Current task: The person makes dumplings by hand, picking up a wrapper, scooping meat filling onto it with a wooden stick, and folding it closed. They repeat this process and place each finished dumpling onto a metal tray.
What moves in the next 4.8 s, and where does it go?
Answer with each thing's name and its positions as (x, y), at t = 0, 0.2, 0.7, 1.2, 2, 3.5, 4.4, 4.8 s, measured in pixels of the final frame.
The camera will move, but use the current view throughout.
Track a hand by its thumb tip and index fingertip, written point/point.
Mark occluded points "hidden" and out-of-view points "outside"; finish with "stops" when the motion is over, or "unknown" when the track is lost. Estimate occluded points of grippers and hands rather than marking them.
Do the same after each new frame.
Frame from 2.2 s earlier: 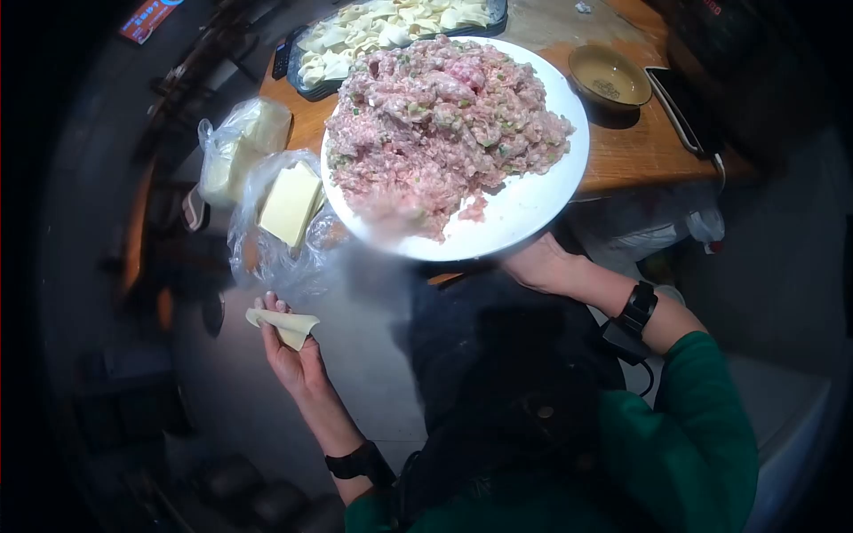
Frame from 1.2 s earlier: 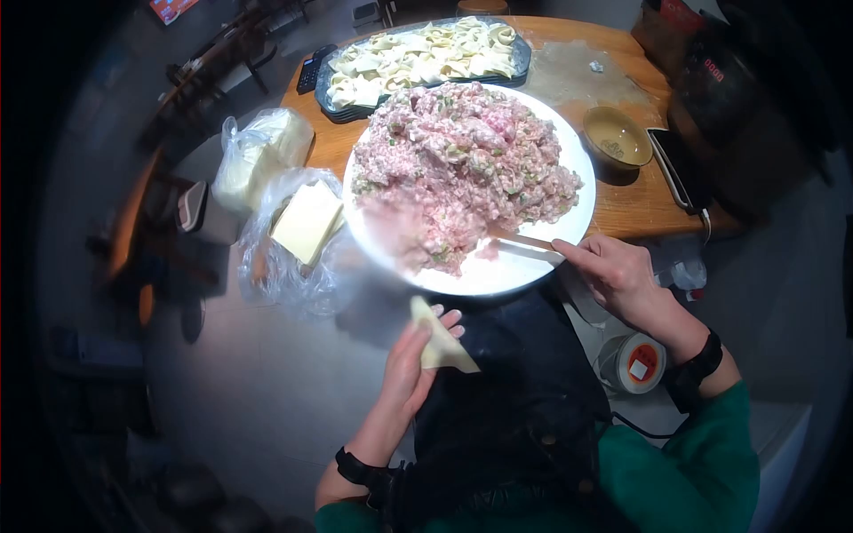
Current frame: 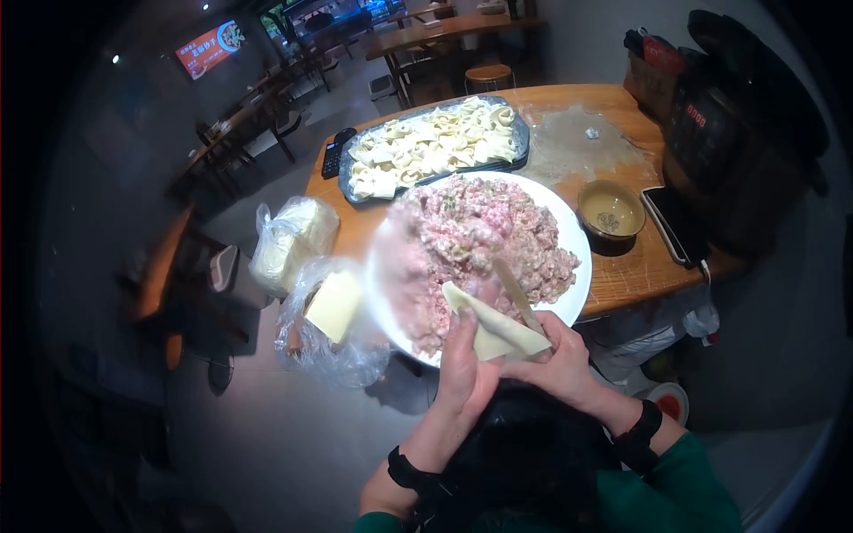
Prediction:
flat wooden stick: (518, 298) (544, 303) (495, 360) (523, 109) (541, 317) (494, 339) (478, 353) (466, 383)
pale square dumpling wrapper: (496, 328) (484, 324) (514, 344) hidden hidden hidden hidden hidden
pale square dumpling wrapper: (335, 305) (335, 305) (335, 305) (335, 305) (343, 291) (306, 323) (445, 396) (445, 397)
left hand: (467, 307)/(472, 283) (451, 313)/(467, 295) (500, 343)/(509, 328) (348, 318)/(345, 302) (340, 313)/(339, 315) (259, 317)/(291, 301) (423, 394)/(444, 386) (415, 386)/(441, 368)
right hand: (504, 363)/(516, 326) (507, 334)/(508, 323) (529, 329)/(516, 315) (534, 136)/(538, 120) (575, 334)/(561, 323) (544, 352)/(516, 338) (526, 371)/(495, 354) (522, 397)/(482, 387)

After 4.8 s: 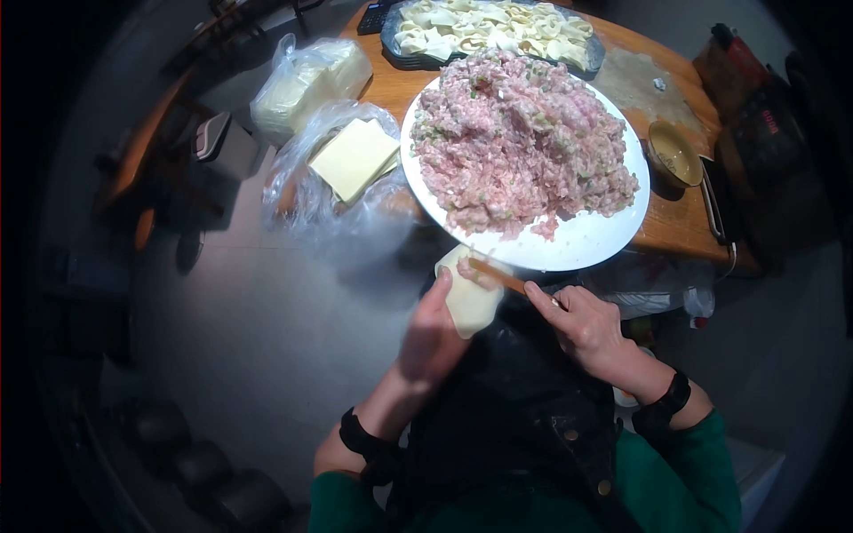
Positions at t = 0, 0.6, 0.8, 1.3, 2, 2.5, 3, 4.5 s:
flat wooden stick: (507, 278) (548, 267) (586, 256) (564, 261) (579, 219) (620, 221) (531, 255) (551, 231)
pale square dumpling wrapper: (471, 292) (484, 266) (490, 232) (501, 229) (544, 238) (538, 223) (561, 231) hidden
pale square dumpling wrapper: (355, 159) (355, 159) (355, 159) (355, 159) (355, 159) (355, 159) (355, 159) (366, 257)
left hand: (446, 270)/(478, 255) (402, 235)/(450, 216) (427, 210)/(469, 161) (470, 202)/(474, 175) (541, 218)/(541, 199) (496, 202)/(508, 168) (540, 234)/(560, 211) (332, 253)/(355, 231)
right hand: (564, 311)/(531, 286) (564, 280)/(538, 243) (585, 267)/(564, 246) (595, 283)/(585, 254) (627, 242)/(617, 241) (559, 241)/(558, 221) (567, 232)/(589, 224) (603, 268)/(579, 238)

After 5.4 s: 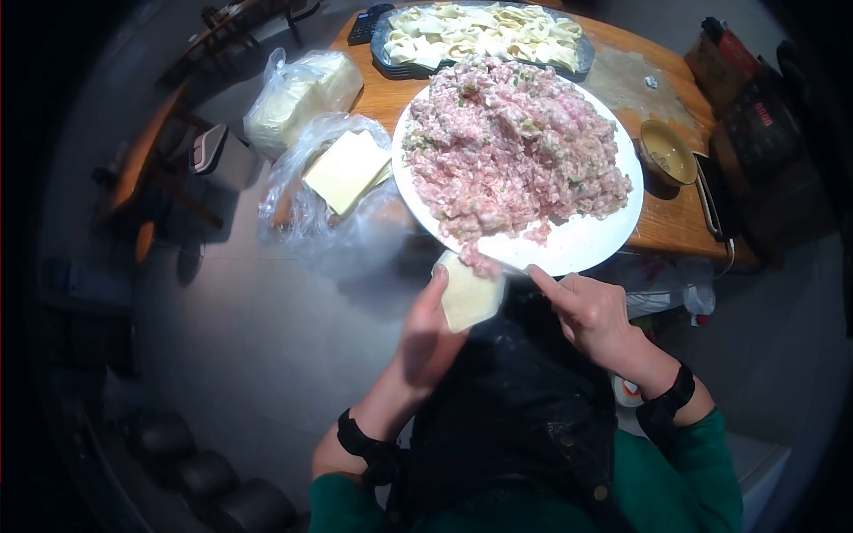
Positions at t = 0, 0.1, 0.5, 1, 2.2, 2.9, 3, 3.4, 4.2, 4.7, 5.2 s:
flat wooden stick: (509, 268) (505, 278) (509, 296) (581, 250) (609, 183) (607, 203) (601, 203) (518, 240) (578, 199) (568, 238) (584, 218)
pale square dumpling wrapper: (469, 292) (468, 293) (470, 284) (494, 237) (527, 237) (530, 230) (537, 237) (554, 224) hidden hidden hidden
pale square dumpling wrapper: (346, 171) (346, 171) (346, 171) (346, 171) (346, 171) (346, 171) (346, 171) (346, 171) (357, 154) (318, 146) (299, 178)
left hand: (441, 268)/(475, 252) (440, 269)/(474, 253) (426, 277)/(457, 259) (437, 205)/(480, 168) (522, 213)/(529, 204) (489, 213)/(503, 183) (508, 222)/(519, 201) (525, 235)/(544, 210) (355, 175)/(353, 174) (297, 141)/(303, 144) (253, 185)/(281, 159)
right hand: (566, 299)/(536, 272) (563, 303)/(529, 279) (563, 311)/(541, 282) (582, 269)/(562, 247) (649, 209)/(639, 209) (560, 234)/(561, 211) (565, 232)/(567, 203) (562, 226)/(581, 216) (609, 234)/(593, 206) (611, 264)/(598, 244) (629, 256)/(612, 229)

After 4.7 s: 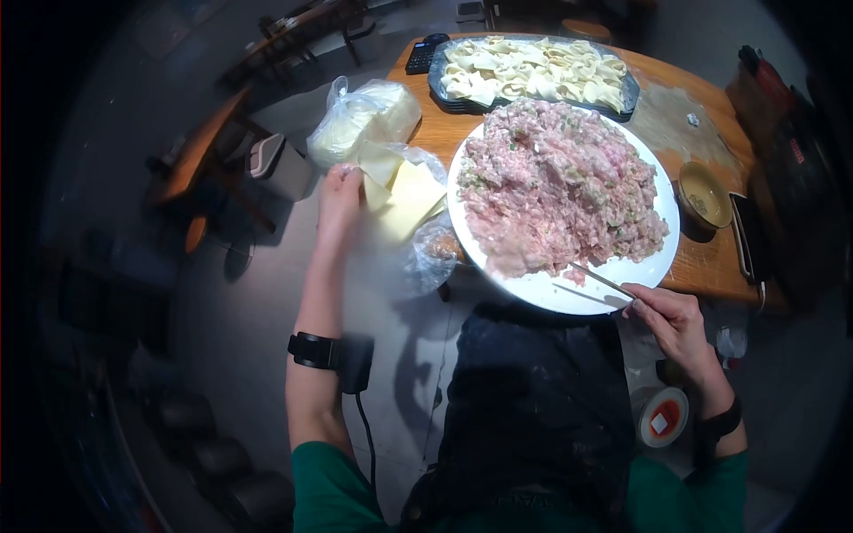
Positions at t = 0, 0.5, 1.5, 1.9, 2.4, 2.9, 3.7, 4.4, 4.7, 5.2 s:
flat wooden stick: (602, 280) (618, 261) (599, 292) (578, 313) (558, 335) (618, 314) (594, 310) (605, 261) (602, 242) (558, 307)
pale square dumpling wrapper: (378, 175) (364, 205) (533, 341) (541, 339) (532, 325) (536, 302) (540, 295) (560, 280) (549, 277) (556, 290)
left hand: (360, 168)/(365, 172) (319, 208)/(346, 187) (510, 323)/(524, 322) (520, 312)/(547, 307) (495, 307)/(522, 289) (484, 270)/(527, 232) (514, 270)/(515, 231) (550, 267)/(551, 243) (533, 254)/(542, 228) (538, 273)/(544, 261)
right hand: (639, 306)/(629, 287) (657, 299)/(643, 273) (644, 326)/(627, 298) (624, 344)/(604, 316) (600, 357)/(586, 323) (616, 330)/(597, 309) (623, 326)/(613, 307) (650, 283)/(643, 277) (588, 305)/(598, 275) (581, 289)/(576, 255)

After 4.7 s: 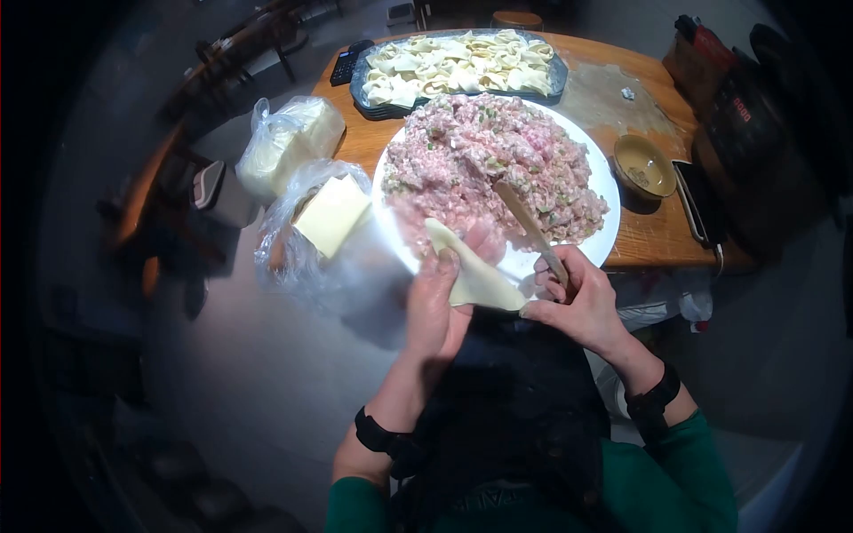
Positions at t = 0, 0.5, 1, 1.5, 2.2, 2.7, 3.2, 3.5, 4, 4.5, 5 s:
flat wooden stick: (530, 231) (490, 305) (492, 22) (520, 238) (551, 266) (560, 246) (562, 258) (554, 275) (551, 277) (535, 331) (569, 295)
pale square dumpling wrapper: (476, 276) (484, 288) (414, 59) hidden hidden hidden hidden hidden hidden hidden hidden
pale square dumpling wrapper: (331, 215) (331, 215) (331, 215) (348, 200) (303, 194) (333, 283) (463, 348) (491, 339) (496, 336) (470, 339) (461, 275)
left hand: (457, 253)/(465, 226) (466, 272)/(472, 259) (361, 229)/(361, 202) (341, 218)/(338, 215) (264, 189)/(272, 190) (282, 287)/(318, 260) (434, 334)/(460, 327) (465, 319)/(495, 317) (470, 311)/(503, 307) (440, 328)/(471, 319) (394, 271)/(434, 220)
right hand: (524, 298)/(532, 265) (513, 283)/(500, 250) (480, 68)/(507, 41) (555, 267)/(543, 267) (600, 287)/(582, 269) (609, 277)/(586, 256) (614, 298)/(595, 269) (611, 311)/(589, 283) (604, 308)/(577, 280) (583, 353)/(564, 330) (563, 304)/(529, 288)

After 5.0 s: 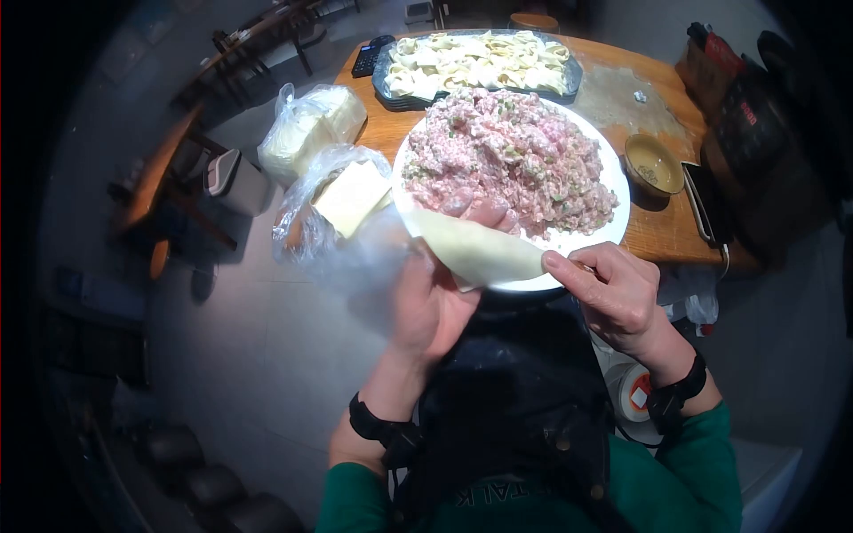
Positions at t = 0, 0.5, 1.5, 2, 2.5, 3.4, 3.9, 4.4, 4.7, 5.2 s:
flat wooden stick: (581, 270) (535, 283) (548, 219) (552, 222) (504, 104) (567, 239) (561, 252) (571, 258) (562, 257) (571, 261)
pale square dumpling wrapper: (478, 252) (481, 254) (503, 262) (508, 262) (503, 150) hidden hidden hidden hidden hidden
pale square dumpling wrapper: (352, 197) (352, 197) (352, 197) (352, 197) (352, 197) (352, 197) (367, 182) (364, 187) (373, 185) (373, 185)
left hand: (418, 239)/(457, 195) (452, 242)/(462, 213) (489, 245)/(498, 227) (484, 240)/(494, 222) (468, 232)/(471, 188) (362, 197)/(358, 201) (367, 196)/(363, 197) (351, 177)/(347, 181) (368, 188)/(363, 188) (362, 180)/(357, 182)
right hand: (575, 281)/(545, 259) (564, 292)/(542, 274) (568, 261)/(568, 253) (531, 258)/(530, 224) (526, 146)/(532, 130) (594, 260)/(585, 243) (603, 273)/(593, 260) (607, 277)/(597, 266) (601, 277)/(590, 267) (606, 282)/(595, 270)

